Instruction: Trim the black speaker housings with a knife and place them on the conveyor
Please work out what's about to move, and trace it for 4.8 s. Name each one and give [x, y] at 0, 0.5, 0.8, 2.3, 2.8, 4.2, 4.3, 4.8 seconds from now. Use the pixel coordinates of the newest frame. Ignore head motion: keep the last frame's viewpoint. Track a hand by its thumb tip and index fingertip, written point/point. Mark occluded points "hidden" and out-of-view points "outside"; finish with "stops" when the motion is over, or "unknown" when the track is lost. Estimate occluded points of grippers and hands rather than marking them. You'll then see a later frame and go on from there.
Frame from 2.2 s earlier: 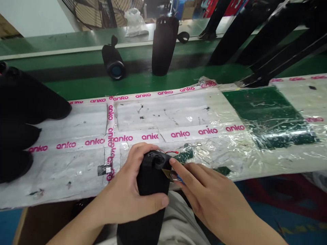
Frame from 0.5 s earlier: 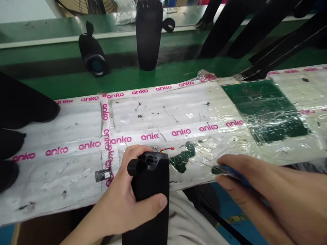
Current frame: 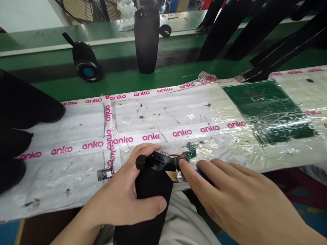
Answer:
black speaker housing: [149, 197] [152, 194] [154, 193] [155, 196] [157, 196] [150, 180] [161, 183] [166, 178]
blue utility knife: [193, 176] [192, 180] [190, 181] [211, 188] [199, 184] [181, 174] [187, 171] [185, 173]
left hand: [159, 200]/[162, 150] [163, 200]/[168, 148] [161, 199]/[171, 152] [163, 198]/[172, 163] [164, 206]/[175, 172] [159, 181]/[143, 139] [165, 181]/[146, 141] [168, 183]/[160, 142]
right hand: [208, 179]/[181, 164] [209, 185]/[182, 169] [211, 190]/[183, 172] [218, 197]/[195, 172] [210, 193]/[186, 173] [186, 175]/[171, 160] [190, 173]/[177, 158] [201, 181]/[181, 160]

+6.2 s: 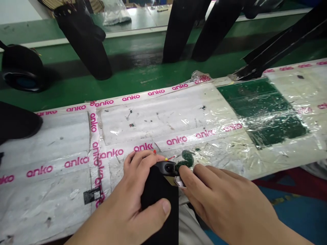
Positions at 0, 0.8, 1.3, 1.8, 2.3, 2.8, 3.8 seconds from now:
black speaker housing: [159, 201] [161, 197] [164, 201] [162, 199] [131, 203] [117, 213] [141, 215]
blue utility knife: [184, 184] [185, 185] [181, 185] [176, 185] [171, 185] [161, 188] [173, 203]
left hand: [161, 195]/[167, 159] [163, 197]/[170, 162] [166, 198]/[173, 167] [166, 196]/[162, 159] [117, 193]/[129, 159] [136, 217]/[123, 166] [153, 224]/[153, 171]
right hand: [192, 179]/[180, 173] [208, 192]/[190, 186] unknown

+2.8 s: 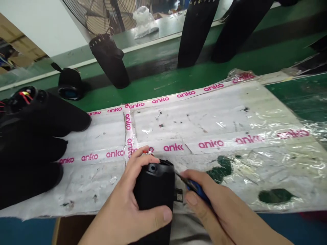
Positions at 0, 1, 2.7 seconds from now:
black speaker housing: [154, 201] [177, 209] [179, 208]
blue utility knife: [196, 189] [212, 206] [208, 204]
left hand: [172, 209]/[157, 161] [188, 222]/[187, 170] [180, 216]/[189, 172]
right hand: [171, 197]/[165, 170] [230, 210]/[204, 191] [231, 214]/[204, 191]

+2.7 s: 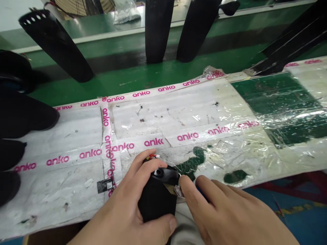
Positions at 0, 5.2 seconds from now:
black speaker housing: [156, 203] [159, 231]
blue utility knife: [184, 194] [212, 211]
left hand: [158, 210]/[166, 166] [162, 212]/[152, 169]
right hand: [202, 199]/[180, 182] [192, 211]/[184, 191]

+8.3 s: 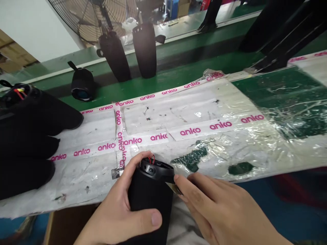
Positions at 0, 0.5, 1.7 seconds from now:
black speaker housing: [149, 201] [159, 198] [157, 200]
blue utility knife: [183, 191] [195, 186] [201, 185]
left hand: [162, 215]/[149, 153] [172, 203]/[157, 152] [170, 192]/[153, 154]
right hand: [193, 190]/[173, 180] [211, 196]/[180, 177] [221, 188]/[199, 176]

